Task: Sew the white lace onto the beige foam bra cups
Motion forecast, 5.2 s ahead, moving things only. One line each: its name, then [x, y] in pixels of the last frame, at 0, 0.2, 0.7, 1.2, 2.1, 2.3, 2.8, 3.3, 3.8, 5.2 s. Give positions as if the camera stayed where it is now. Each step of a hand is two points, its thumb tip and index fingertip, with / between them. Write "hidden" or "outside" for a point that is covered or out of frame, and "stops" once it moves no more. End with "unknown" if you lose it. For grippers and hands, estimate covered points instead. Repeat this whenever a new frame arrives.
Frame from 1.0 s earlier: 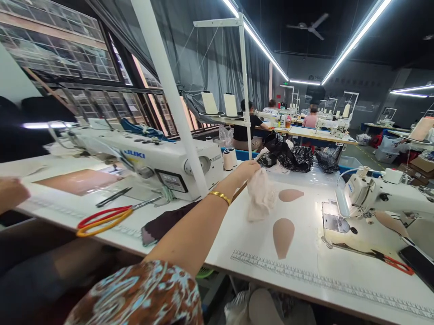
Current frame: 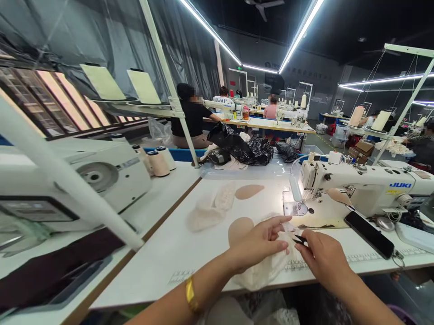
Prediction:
white lace piece: [266, 265] [266, 267] [265, 272] [287, 234] [279, 259] [280, 262] [290, 254] [286, 248] [285, 253] [267, 208]
beige foam bra cup: [248, 191] [248, 191] [248, 191] [248, 191] [248, 191] [248, 191] [248, 191] [251, 187] [254, 182] [280, 224]
red-handled thread snips: [300, 240] [293, 238] [289, 236] [330, 233] [343, 243] stops
left hand: [292, 248]/[295, 218] [292, 248]/[294, 217] [295, 251]/[297, 216] [265, 212]/[269, 196] [288, 239]/[285, 235] [289, 238]/[286, 234] [265, 247]/[266, 243] unknown
right hand: [299, 243]/[301, 244] [294, 239]/[296, 245] [296, 238]/[296, 248] [321, 233]/[322, 232] [292, 240]/[291, 243] [294, 237]/[293, 240] [300, 221]/[301, 227] [296, 221]/[294, 223] [293, 219]/[293, 222] [293, 225]/[290, 235]

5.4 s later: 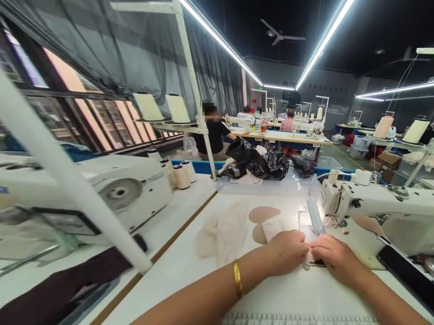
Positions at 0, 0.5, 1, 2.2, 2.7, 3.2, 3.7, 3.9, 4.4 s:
white lace piece: [275, 228] [275, 231] [275, 230] [284, 221] [283, 242] [282, 278] [300, 294] [301, 291] [310, 290]
beige foam bra cup: [305, 246] [312, 251] [313, 249] [313, 239] [312, 254] [310, 278] [307, 319] [311, 316] [320, 314]
left hand: [300, 253]/[295, 260] [306, 252]/[301, 261] [308, 254]/[306, 263] [315, 235]/[312, 242] unknown
right hand: [322, 247]/[310, 257] [328, 259]/[315, 264] [329, 260]/[316, 264] [330, 247]/[319, 245] unknown

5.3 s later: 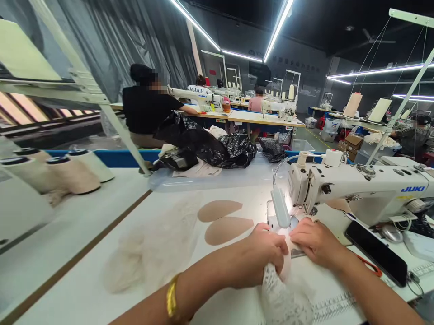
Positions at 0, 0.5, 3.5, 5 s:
white lace piece: [283, 293] [291, 286] [290, 241] [292, 237]
beige foam bra cup: [284, 255] [288, 251] [290, 241] [290, 237]
left hand: [266, 275]/[277, 288] [276, 265]/[284, 278] [270, 254]/[275, 250] unknown
right hand: [301, 238]/[294, 250] [304, 235]/[290, 238] [304, 237]/[291, 237] [307, 227]/[299, 227]

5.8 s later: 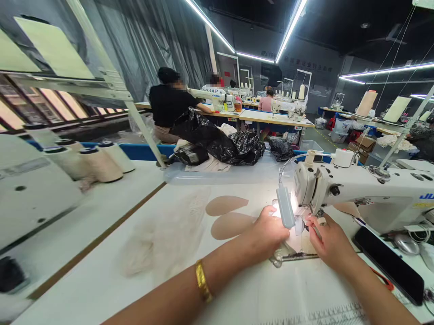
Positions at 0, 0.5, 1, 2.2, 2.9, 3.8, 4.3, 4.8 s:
white lace piece: [296, 239] [297, 234] [295, 237] [271, 205] stops
white lace piece: [176, 233] [176, 233] [176, 233] [205, 282] [252, 320] [267, 314] [265, 283] [288, 303]
beige foam bra cup: [295, 238] [280, 217] [278, 207] [279, 203] stops
beige foam bra cup: [231, 226] [231, 226] [231, 226] [231, 226] [231, 226] [231, 226] [239, 227] [264, 293]
left hand: [281, 234]/[281, 244] [283, 252]/[289, 257] [286, 229]/[286, 238] [195, 280]/[192, 287] [260, 275]/[255, 282] [275, 273]/[273, 282] [240, 232]/[243, 223] [256, 282]/[252, 292]
right hand: [313, 226]/[305, 223] [311, 243]/[303, 250] [308, 237]/[298, 237] [262, 277]/[249, 268] [268, 287]/[272, 271] [286, 291]/[286, 284] [282, 249]/[287, 256] [290, 246]/[285, 254]

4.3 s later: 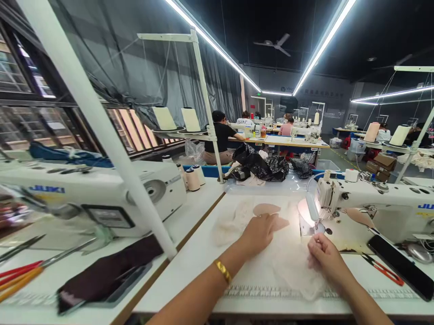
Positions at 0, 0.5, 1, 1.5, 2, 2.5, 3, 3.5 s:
white lace piece: [297, 264] [314, 277] [304, 282] [294, 240] [278, 230] [279, 231] [278, 230] [289, 223]
beige foam bra cup: [277, 223] [298, 265] [307, 265] [301, 244] [311, 241] [314, 240] [314, 240] [312, 235]
left hand: [276, 228]/[278, 222] [291, 261]/[288, 267] [300, 263]/[294, 265] [291, 244]/[297, 248] [305, 241]/[302, 249] [308, 240]/[306, 250] [307, 242]/[305, 249] [311, 233]/[313, 236]
right hand: [308, 240]/[312, 250] [314, 238]/[310, 247] [321, 246]/[320, 247] [311, 242]/[305, 250] [326, 244]/[314, 247] [328, 248]/[319, 254] [329, 249]/[319, 252] [326, 243]/[316, 242]

